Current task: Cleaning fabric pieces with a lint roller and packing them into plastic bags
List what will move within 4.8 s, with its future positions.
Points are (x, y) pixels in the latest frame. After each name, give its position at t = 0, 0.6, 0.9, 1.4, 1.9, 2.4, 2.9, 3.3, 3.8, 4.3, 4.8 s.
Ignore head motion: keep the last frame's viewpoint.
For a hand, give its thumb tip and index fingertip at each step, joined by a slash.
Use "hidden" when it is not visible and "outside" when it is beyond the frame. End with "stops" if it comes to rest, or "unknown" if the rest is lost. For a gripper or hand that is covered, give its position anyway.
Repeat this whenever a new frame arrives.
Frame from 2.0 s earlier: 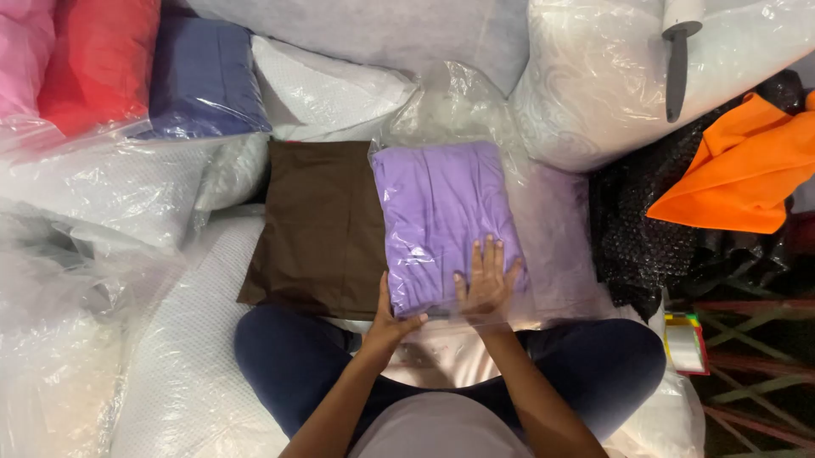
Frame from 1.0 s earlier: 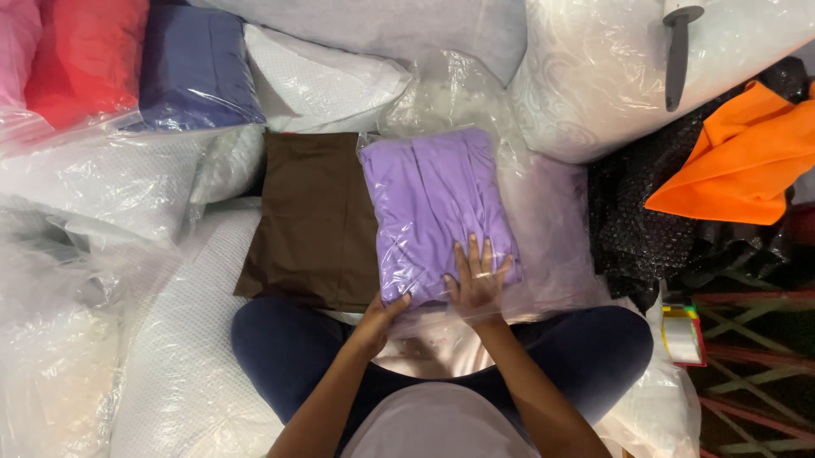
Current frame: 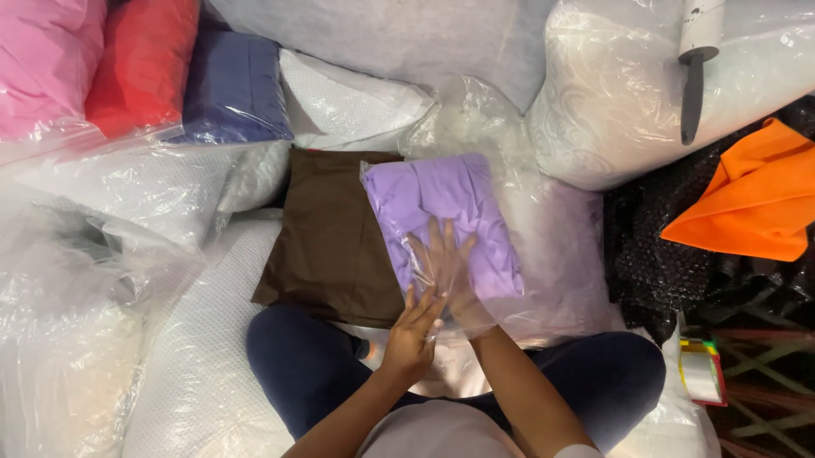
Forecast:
purple fabric in clear plastic bag: (442, 235) (440, 240) (453, 241) (448, 242) (451, 243) (442, 240) (456, 230) (468, 259) (459, 247) (465, 249) (459, 244)
left hand: (431, 332)/(442, 296) (411, 326)/(413, 285) (467, 352)/(487, 317) (506, 353)/(501, 335) (413, 286)/(384, 265) (393, 253)/(391, 254) (485, 297)/(478, 239) (412, 290)/(401, 288) (454, 359)/(436, 292) (471, 329)/(486, 314) (469, 327)/(492, 311)
right hand: (407, 264)/(409, 230) (428, 257)/(440, 222) (451, 257)/(464, 232) (448, 253)/(455, 224) (445, 270)/(457, 237) (441, 364)/(435, 350) (465, 317)/(468, 309) (487, 337)/(482, 340) (480, 340)/(486, 320) (443, 285)/(446, 258) (410, 252)/(417, 221)

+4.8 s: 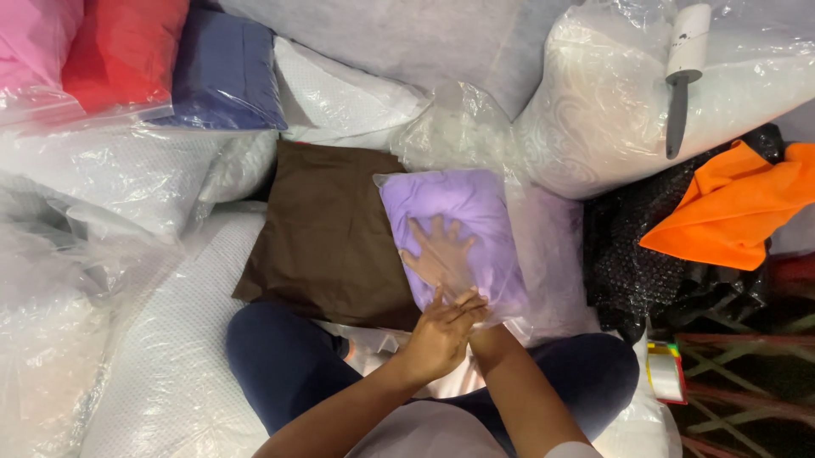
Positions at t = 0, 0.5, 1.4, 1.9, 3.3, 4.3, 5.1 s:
purple fabric in clear plastic bag: (453, 244) (452, 236) (450, 252) (431, 240) (391, 246) stops
left hand: (464, 327)/(487, 311) (451, 330)/(476, 309) (398, 217)/(388, 223) (374, 215)/(361, 223) (406, 273)/(398, 241) (379, 219)/(365, 194) (379, 223)/(365, 198)
right hand: (402, 251)/(410, 220) (405, 247)/(410, 212) (415, 280)/(423, 243) (484, 357)/(475, 350) (401, 241)/(408, 209) (392, 223)/(397, 199) (405, 210)/(415, 185)

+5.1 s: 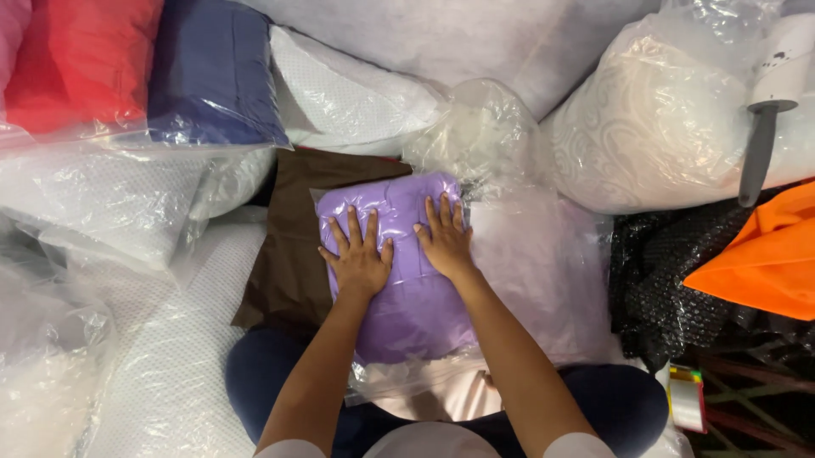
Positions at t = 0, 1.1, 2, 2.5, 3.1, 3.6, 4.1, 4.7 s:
purple fabric in clear plastic bag: (401, 270) (390, 308) (438, 277) (435, 266) (434, 257) (431, 256) (436, 270) (436, 279)
left hand: (389, 242)/(374, 212) (376, 321)/(352, 288) (413, 299)/(399, 263) (415, 287)/(405, 250) (435, 227)/(423, 191) (432, 224)/(417, 189) (418, 234)/(393, 198) (358, 321)/(356, 285)
right hand: (418, 226)/(429, 197) (473, 318)/(483, 288) (479, 299)/(506, 266) (452, 277)/(469, 244) (457, 224)/(474, 195) (456, 258)/(474, 221) (449, 304)/(468, 269) (496, 306)/(513, 294)

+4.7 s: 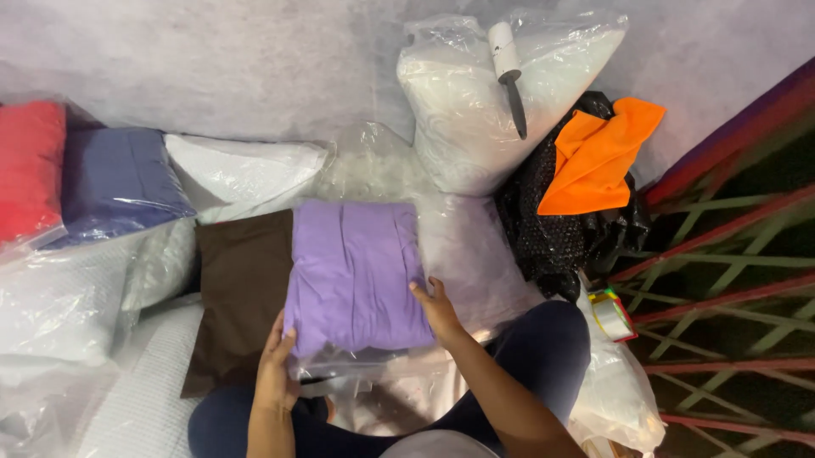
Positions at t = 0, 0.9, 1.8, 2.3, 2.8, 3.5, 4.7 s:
purple fabric in clear plastic bag: (355, 280) (383, 282) (375, 274) (377, 272) (378, 271) (375, 272) (366, 286)
lint roller with gray handle: (509, 78) (509, 78) (509, 78) (509, 78) (509, 78) (509, 78) (549, 93)
left hand: (292, 331)/(288, 308) (289, 344)/(299, 339) (302, 326)/(311, 331) (305, 327)/(302, 335) (323, 318)/(316, 322) (334, 323)/(321, 324) (321, 338)/(319, 329)
right hand: (413, 285)/(432, 276) (415, 319)/(443, 303) (382, 281)/(385, 252) (384, 285)/(382, 260) (437, 371)/(428, 372) (382, 298)/(378, 271) (546, 122)/(543, 123)

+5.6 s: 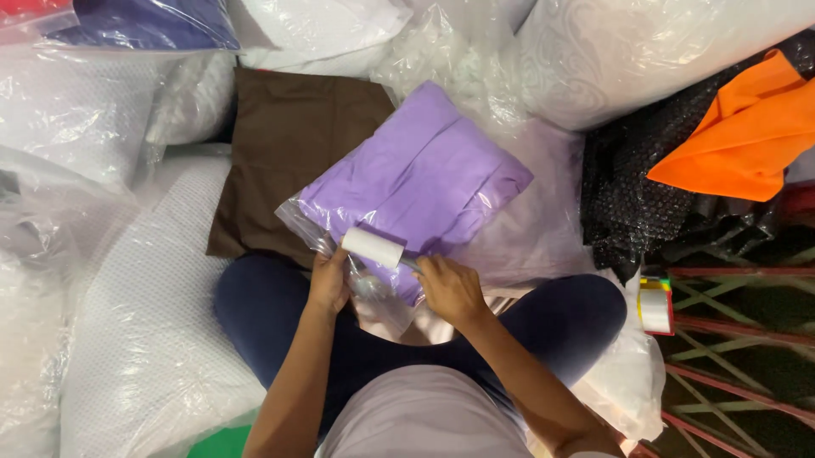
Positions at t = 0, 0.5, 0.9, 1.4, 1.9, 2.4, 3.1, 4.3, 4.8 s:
lint roller with gray handle: (395, 256) (465, 216) (529, 184) (524, 180) (475, 207) (431, 283) (432, 278) (523, 213) (456, 204)
left hand: (349, 236)/(345, 227) (343, 236)/(342, 229) (342, 234)/(340, 227) (343, 234)/(342, 228) (342, 235)/(340, 230) (340, 234)/(341, 229) (348, 243)/(340, 228) (340, 238)/(338, 232) (358, 252)/(351, 242)
right hand: (420, 274)/(421, 262) (474, 239)/(483, 230) (525, 213)/(528, 212) (520, 211)/(522, 210) (482, 231)/(483, 225) (450, 286)/(453, 282) (443, 291)/(443, 282) (519, 235)/(521, 231) (471, 224)/(474, 222)

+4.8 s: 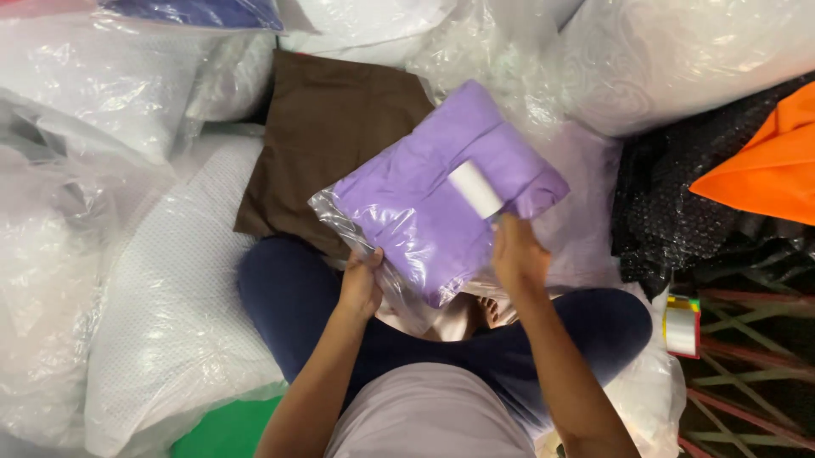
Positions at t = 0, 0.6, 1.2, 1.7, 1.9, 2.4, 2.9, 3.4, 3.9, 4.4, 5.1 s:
purple fabric in clear plastic bag: (442, 197) (438, 205) (439, 216) (434, 209) (438, 199) (477, 187) (459, 190) (452, 185) (456, 188) (445, 190) (439, 192)
lint roller with gray handle: (489, 207) (467, 147) (496, 123) (545, 173) (551, 215) (595, 243) (502, 252) (572, 226) (523, 236) (545, 232) (543, 230)
left hand: (381, 247)/(375, 236) (352, 227)/(355, 221) (354, 233)/(345, 222) (352, 215)/(352, 207) (378, 191)/(365, 179) (444, 267)/(459, 266) (393, 242)/(359, 235) (403, 241)/(391, 240) (395, 242)/(393, 247) (382, 241)/(381, 244) (376, 236)/(374, 239)
right hand: (498, 228)/(502, 226) (473, 166)/(480, 165) (499, 141)/(505, 139) (552, 194)/(552, 192) (553, 233)/(549, 230) (583, 259)/(583, 254) (503, 269)/(511, 259) (560, 246)/(568, 238) (518, 257)/(525, 246) (540, 252)/(544, 243) (538, 248)/(543, 244)

